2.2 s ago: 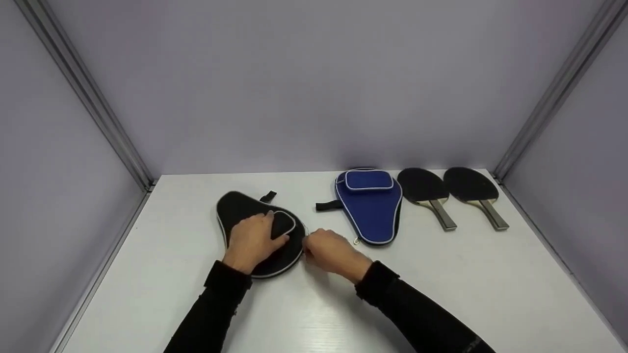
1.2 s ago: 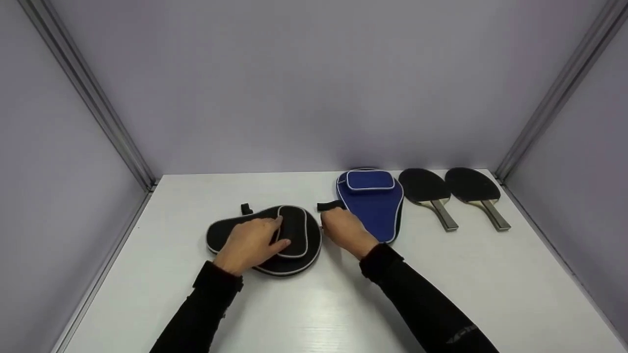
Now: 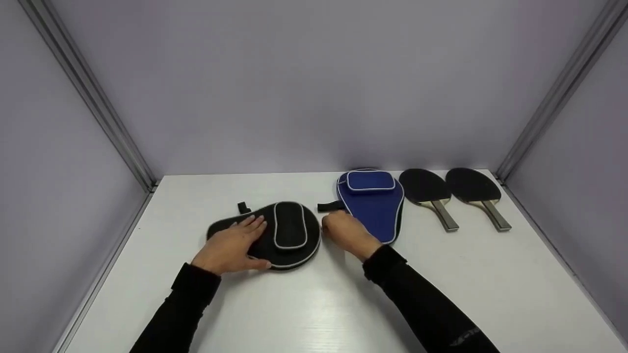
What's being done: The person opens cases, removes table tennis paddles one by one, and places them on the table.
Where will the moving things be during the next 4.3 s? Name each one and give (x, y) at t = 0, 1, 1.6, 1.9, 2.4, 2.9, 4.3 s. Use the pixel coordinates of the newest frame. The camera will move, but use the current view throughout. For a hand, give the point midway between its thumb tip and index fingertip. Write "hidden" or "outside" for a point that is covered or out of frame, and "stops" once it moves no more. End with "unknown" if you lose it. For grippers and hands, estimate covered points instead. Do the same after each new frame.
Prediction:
black paddle case with white piping: (268, 236) (266, 225) (267, 219) (267, 219) (275, 221) (281, 232) (286, 240)
left hand: (269, 241) (271, 230) (272, 225) (272, 225) (272, 227) (277, 241) (291, 252)
right hand: (327, 228) (322, 234) (310, 245) (309, 245) (319, 234) (329, 224) (331, 225)

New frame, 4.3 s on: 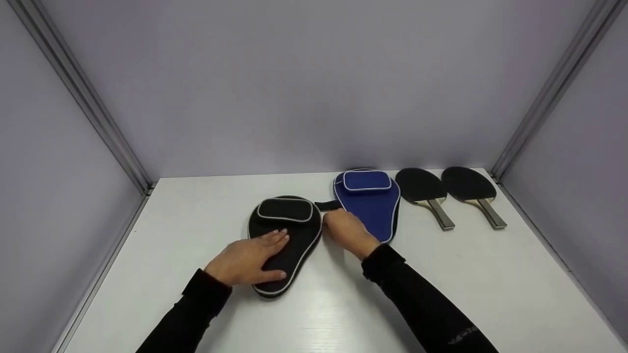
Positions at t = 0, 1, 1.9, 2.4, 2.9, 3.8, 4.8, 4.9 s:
black paddle case with white piping: (283, 241) (279, 231) (274, 218) (273, 215) (266, 218) (266, 232) stops
left hand: (288, 253) (286, 239) (285, 224) (284, 219) (278, 221) (276, 242) (286, 238) unknown
right hand: (328, 226) (314, 239) (301, 253) (300, 253) (317, 241) (329, 226) (331, 235) (331, 236)

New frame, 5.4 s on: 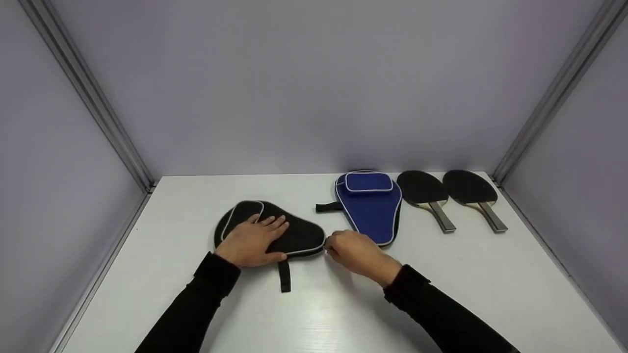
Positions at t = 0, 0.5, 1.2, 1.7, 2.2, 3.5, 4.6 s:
left hand: (288, 238) (288, 238) (288, 242) (289, 256) (303, 263) (303, 254) (287, 244)
right hand: (331, 248) (320, 257) (319, 254) (336, 241) (344, 241) (334, 244) (318, 254)

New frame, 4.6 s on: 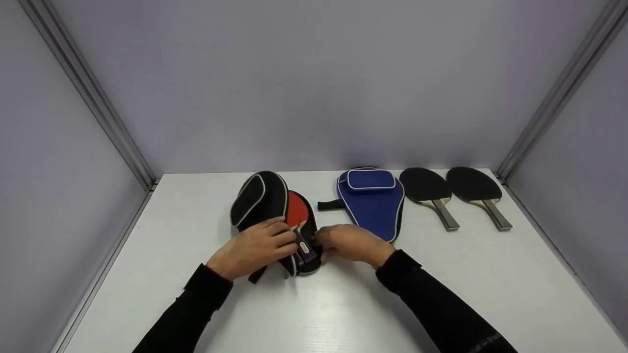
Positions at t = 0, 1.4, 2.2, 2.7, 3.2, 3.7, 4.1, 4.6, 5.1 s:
black paddle case with white piping: (277, 223) (276, 240) stops
left hand: (288, 241) (276, 249) (312, 259) (318, 257) (318, 256) (315, 253) (313, 244) (305, 232) (288, 217)
right hand: (320, 252) (341, 260) (342, 261) (343, 264) (334, 260) stops

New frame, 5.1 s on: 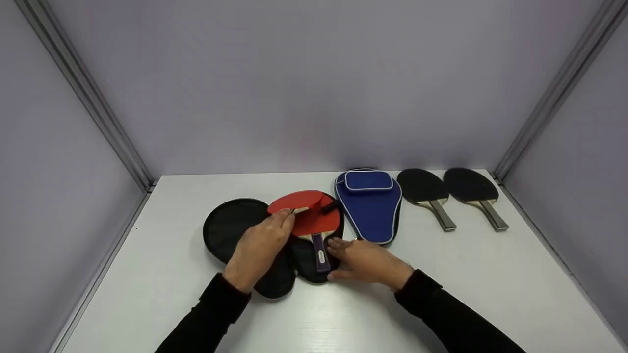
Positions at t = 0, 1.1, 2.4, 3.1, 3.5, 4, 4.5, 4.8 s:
red table tennis paddle: (293, 205) (253, 182) (196, 179) (178, 188) (176, 189) (174, 196) stops
left hand: (286, 218) (243, 196) (187, 191) (175, 197) (173, 208) (167, 224) (167, 229) (177, 219)

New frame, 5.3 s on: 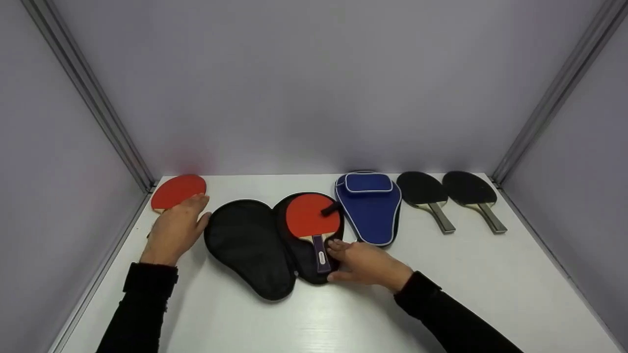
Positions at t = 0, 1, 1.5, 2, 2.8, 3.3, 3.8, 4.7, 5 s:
red table tennis paddle: (314, 223) (314, 223) (314, 223) (314, 223) (310, 221) (309, 220) (308, 214) (296, 205) (290, 198)
left hand: (210, 205) (275, 224) (301, 241) (318, 255) (318, 263) (316, 259) (315, 240) (281, 209) (274, 205)

